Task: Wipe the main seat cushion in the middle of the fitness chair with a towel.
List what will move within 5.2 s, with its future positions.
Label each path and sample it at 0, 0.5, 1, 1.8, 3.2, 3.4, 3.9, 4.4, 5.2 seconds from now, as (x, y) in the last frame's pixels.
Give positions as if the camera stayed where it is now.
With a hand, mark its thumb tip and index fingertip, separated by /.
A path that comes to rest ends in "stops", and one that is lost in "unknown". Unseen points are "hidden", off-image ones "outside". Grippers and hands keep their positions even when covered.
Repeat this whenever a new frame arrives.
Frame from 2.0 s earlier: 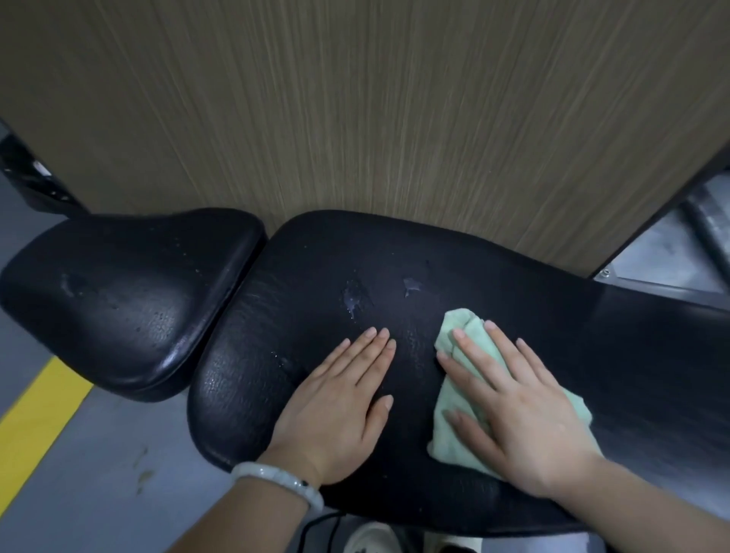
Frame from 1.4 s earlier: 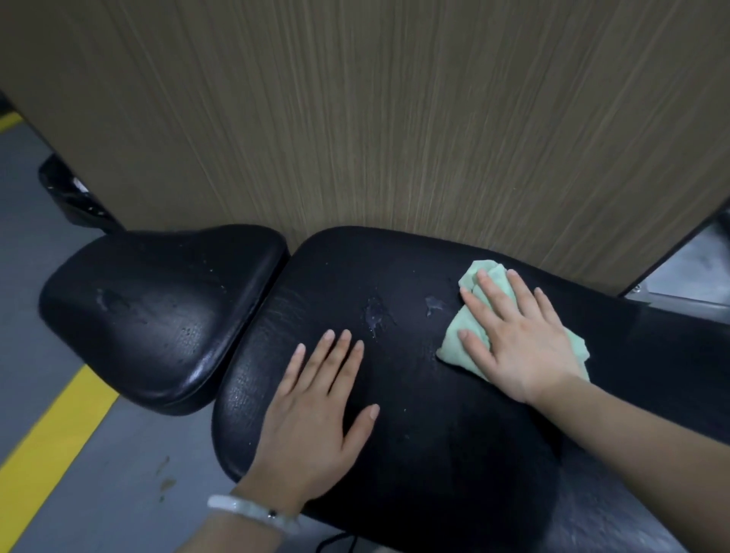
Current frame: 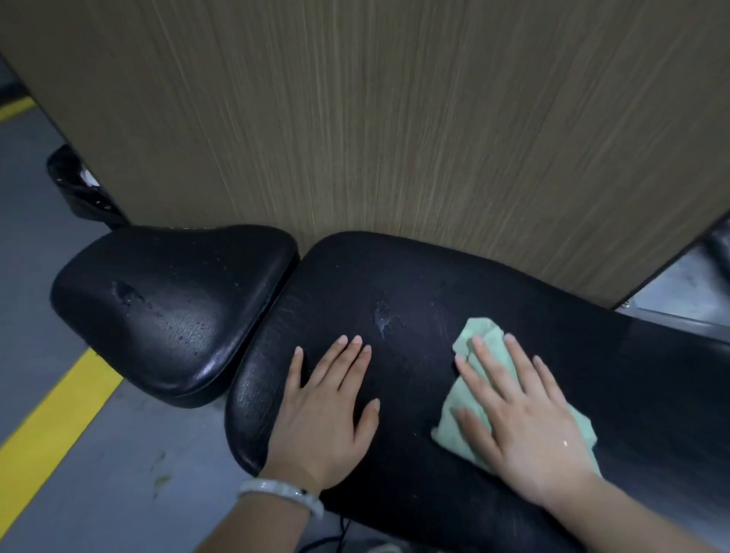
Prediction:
light green towel: (500, 405) (487, 379) (473, 305) (488, 381) (460, 348) (456, 314) (456, 298) (458, 346) (451, 320)
right hand: (460, 400)/(464, 369) (447, 383)/(448, 346) (442, 298)/(450, 265) (445, 376)/(456, 347) (421, 350)/(425, 305) (424, 316)/(427, 275) (425, 299)/(427, 261) (427, 351)/(422, 303) (419, 328)/(414, 285)

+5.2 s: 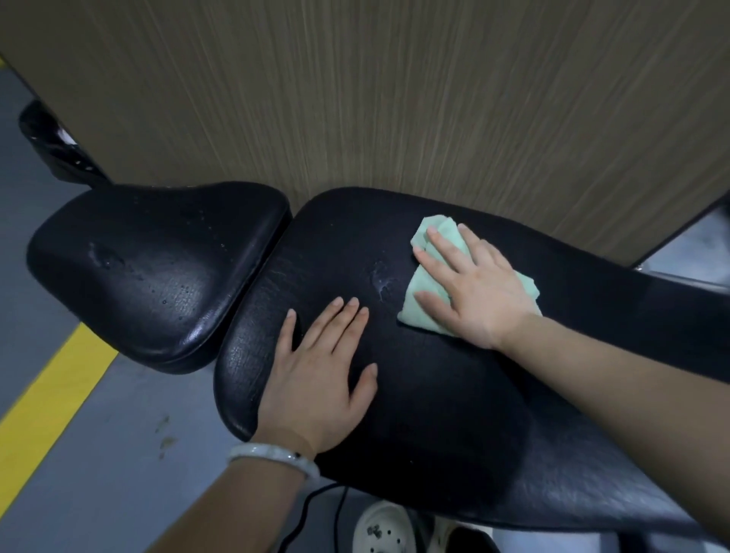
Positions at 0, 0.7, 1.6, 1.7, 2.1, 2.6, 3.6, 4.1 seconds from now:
light green towel: (456, 282) (454, 294) (483, 397) (476, 358) (460, 262) (469, 323) (453, 304) (437, 333)
left hand: (372, 359)/(363, 308) (371, 359)/(362, 308) (372, 360)/(362, 311) (372, 361)/(362, 311) (372, 361)/(363, 311) (372, 360)/(363, 310) (368, 350)/(355, 296) (323, 309)/(319, 266)
right hand: (421, 289)/(416, 245) (418, 305)/(412, 256) (435, 398)/(436, 355) (434, 367)/(435, 326) (424, 258)/(430, 221) (429, 321)/(439, 281) (412, 301)/(419, 251) (391, 316)/(413, 299)

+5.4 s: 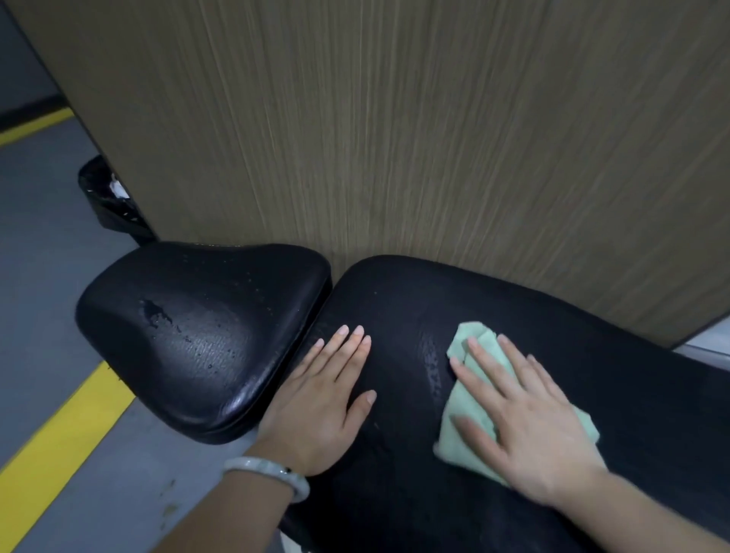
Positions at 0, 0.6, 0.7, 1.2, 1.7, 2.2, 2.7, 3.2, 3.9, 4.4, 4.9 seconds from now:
light green towel: (500, 410) (453, 298) (453, 299) (474, 404) (420, 312) (440, 343) (441, 349) (418, 322) (439, 336) (412, 295) (458, 389)
right hand: (457, 411)/(455, 371) (429, 304)/(415, 269) (430, 304)/(417, 269) (432, 419)/(422, 369) (393, 315)/(381, 277) (402, 348)/(403, 318) (414, 362)/(398, 324) (388, 329)/(376, 299) (408, 340)/(398, 301) (384, 299)/(376, 262) (418, 396)/(417, 351)

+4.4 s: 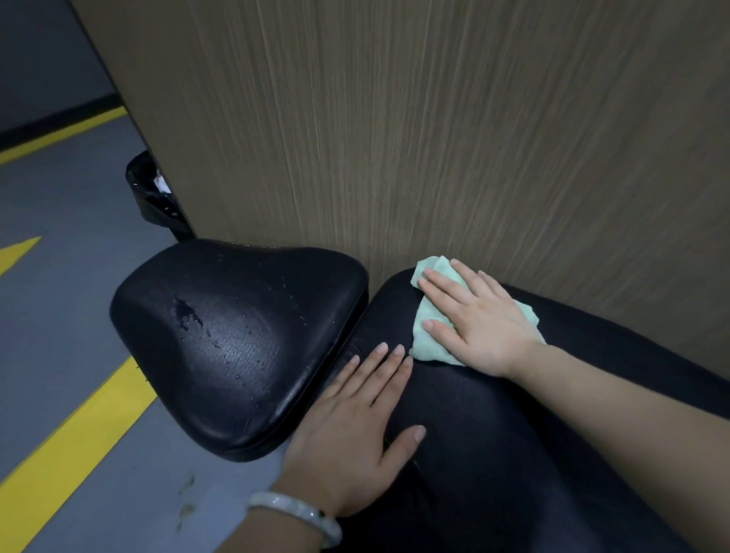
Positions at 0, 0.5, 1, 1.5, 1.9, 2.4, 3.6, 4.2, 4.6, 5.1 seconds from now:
light green towel: (461, 316) (513, 432) (462, 332) (476, 344) (528, 472) (466, 346) (482, 420) (458, 339) (535, 455) (499, 365)
left hand: (420, 416)/(403, 363) (421, 418)/(404, 361) (418, 416)/(401, 364) (418, 416)/(402, 362) (419, 415)/(404, 360) (419, 416)/(403, 361) (426, 435)/(410, 345) (425, 427)/(407, 353) (422, 433)/(409, 345) (421, 430)/(409, 344)
right hand: (430, 318)/(419, 275) (467, 435)/(463, 380) (430, 335)/(419, 288) (440, 349)/(434, 301) (473, 472)/(471, 410) (431, 346)/(423, 295) (434, 422)/(432, 371) (423, 347)/(413, 299) (486, 453)/(482, 401) (464, 365)/(457, 309)

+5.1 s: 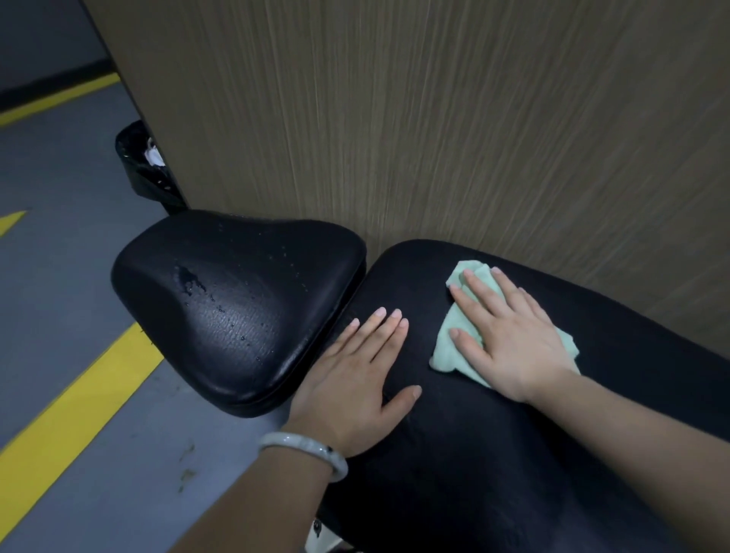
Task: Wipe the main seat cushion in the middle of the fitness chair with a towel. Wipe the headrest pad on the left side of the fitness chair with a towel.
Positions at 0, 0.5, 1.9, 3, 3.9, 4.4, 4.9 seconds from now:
light green towel: (490, 327) (496, 383) (443, 419) (413, 361) (444, 437) (422, 325) (497, 498)
left hand: (419, 382)/(407, 307) (415, 376)/(407, 311) (322, 362)/(318, 330) (320, 348)/(302, 302) (317, 342)/(300, 292) (315, 337)/(299, 291) (315, 339)/(293, 295)
right hand: (459, 326)/(452, 278) (451, 385)/(459, 339) (393, 414)/(405, 371) (368, 356)/(390, 318) (395, 438)/(405, 383) (382, 321)/(395, 280) (444, 497)/(454, 432)

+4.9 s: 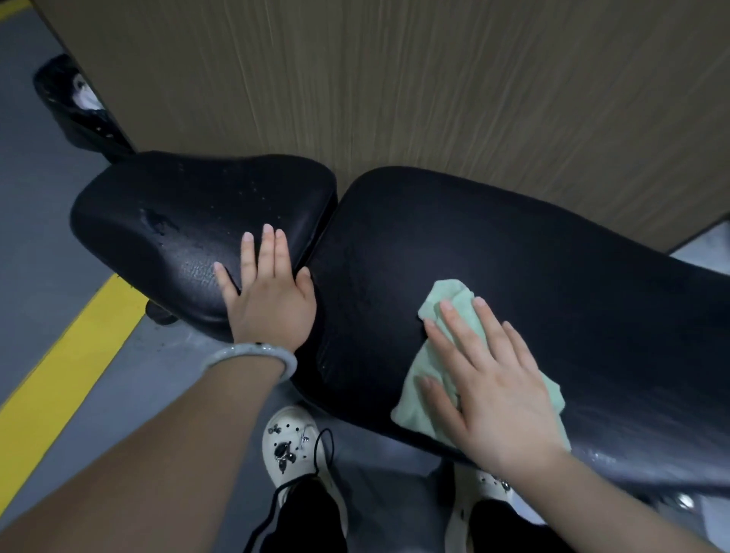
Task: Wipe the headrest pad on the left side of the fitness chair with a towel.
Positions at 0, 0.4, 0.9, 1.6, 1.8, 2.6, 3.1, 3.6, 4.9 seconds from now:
light green towel: (468, 371) (445, 358) (467, 367) (415, 315) (442, 375) (455, 370) (434, 305) (443, 355) (400, 336)
left hand: (296, 264)/(269, 225) (295, 265)/(270, 227) (306, 267)/(270, 228) (312, 270)/(273, 232) (310, 270)/(271, 232) (312, 273)/(274, 235) stops
right hand: (424, 375)/(430, 328) (400, 350)/(418, 309) (420, 361)/(429, 325) (375, 316)/(390, 285) (396, 376)/(406, 328) (409, 366)/(415, 326) (391, 306)/(399, 269) (395, 363)/(401, 318) (354, 343)/(363, 298)

